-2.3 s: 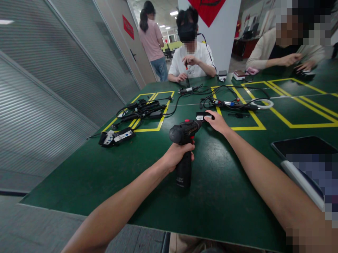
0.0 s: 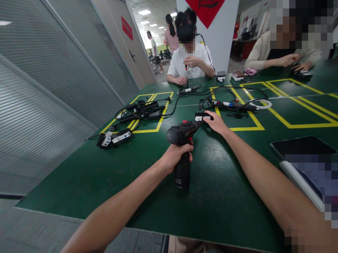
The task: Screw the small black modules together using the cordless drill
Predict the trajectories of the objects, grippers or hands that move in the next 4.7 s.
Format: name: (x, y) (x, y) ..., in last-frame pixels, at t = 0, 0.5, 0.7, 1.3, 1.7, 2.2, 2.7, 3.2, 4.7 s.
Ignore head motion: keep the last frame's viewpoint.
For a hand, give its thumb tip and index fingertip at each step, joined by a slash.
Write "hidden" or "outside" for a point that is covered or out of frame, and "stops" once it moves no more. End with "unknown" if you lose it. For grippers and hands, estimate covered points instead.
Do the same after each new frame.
black cordless drill: (182, 145) (182, 145) (182, 145) (179, 148) (199, 176) (202, 178) (197, 178) stops
left hand: (195, 147)/(194, 145) (194, 147)/(194, 145) (194, 147)/(195, 144) (194, 153)/(193, 148) (196, 180)/(198, 167) (195, 192)/(205, 164) unknown
right hand: (205, 118)/(204, 112) (205, 118)/(204, 112) (204, 118)/(204, 112) (204, 119)/(204, 112) (204, 118)/(204, 112) (206, 116)/(204, 111) (199, 122)/(200, 112) (203, 121)/(201, 119) (216, 113)/(212, 112)

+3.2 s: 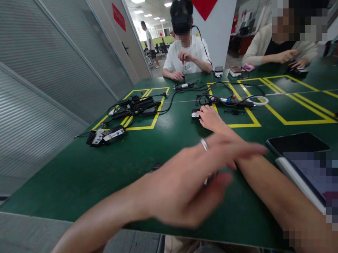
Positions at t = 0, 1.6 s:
left hand: (214, 162)/(221, 140) (193, 115)/(193, 114)
right hand: (199, 118)/(197, 115) (213, 110)/(208, 108)

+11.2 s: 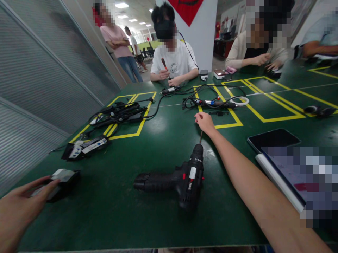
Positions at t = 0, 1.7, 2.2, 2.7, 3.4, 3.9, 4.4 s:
small black module with white labels: hidden hidden hidden (77, 184) (180, 127) stops
right hand: (197, 115)/(194, 118) (197, 116)/(194, 119) (197, 116)/(194, 119) (197, 116)/(194, 119) (198, 115)/(195, 118) (198, 115)/(196, 117) (205, 125)/(203, 125)

